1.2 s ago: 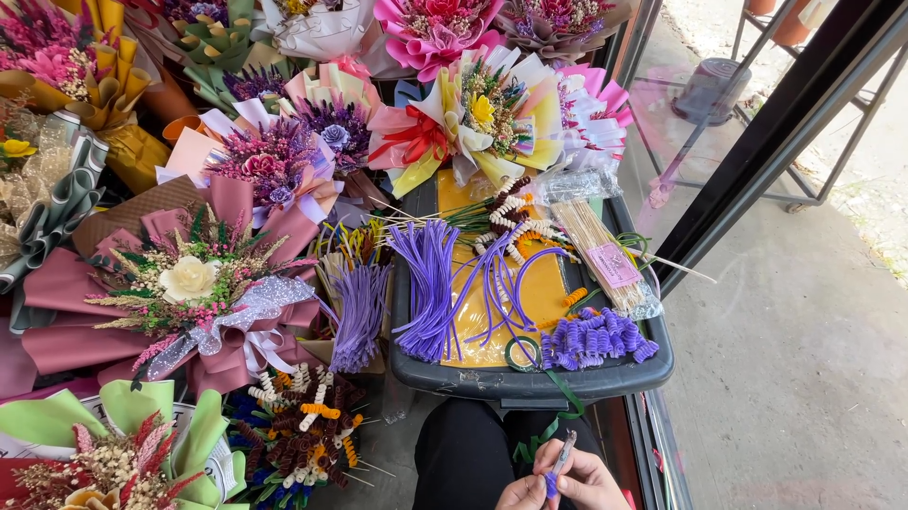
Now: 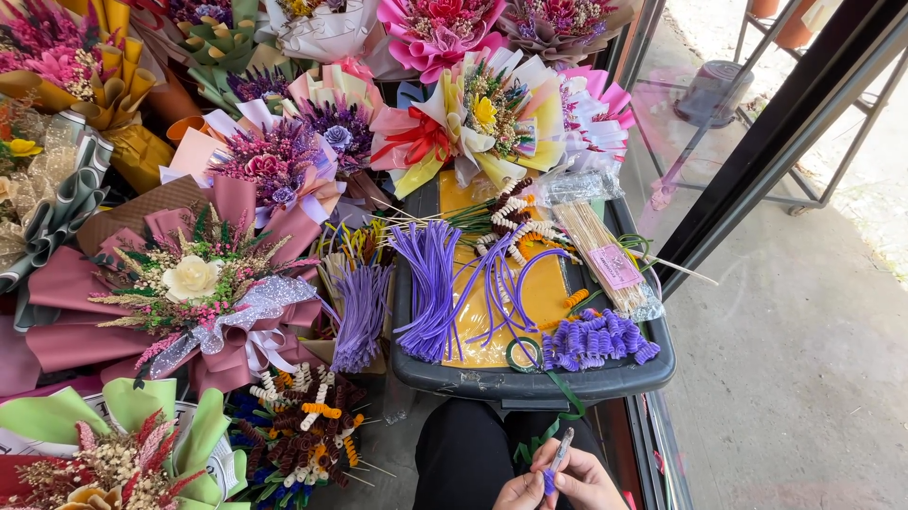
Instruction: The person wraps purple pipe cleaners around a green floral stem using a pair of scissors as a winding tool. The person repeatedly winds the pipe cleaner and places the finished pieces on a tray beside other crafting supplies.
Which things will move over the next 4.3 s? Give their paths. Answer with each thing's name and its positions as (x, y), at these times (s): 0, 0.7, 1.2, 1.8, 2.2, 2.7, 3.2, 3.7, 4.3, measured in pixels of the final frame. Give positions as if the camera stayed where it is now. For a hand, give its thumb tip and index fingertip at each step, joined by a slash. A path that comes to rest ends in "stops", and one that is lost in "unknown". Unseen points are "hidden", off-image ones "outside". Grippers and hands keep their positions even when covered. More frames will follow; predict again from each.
small metal scissors: (562, 450) (563, 451) (562, 453) (562, 452) (562, 451) (560, 449) (564, 453) (563, 454) (565, 470)
right hand: (551, 472)/(536, 468) (552, 473)/(537, 471) (553, 475)/(538, 472) (552, 472)/(536, 467) (553, 473)/(536, 468) (552, 471)/(535, 465) (554, 476)/(542, 472) (555, 480)/(550, 489) (546, 492)/(545, 495)

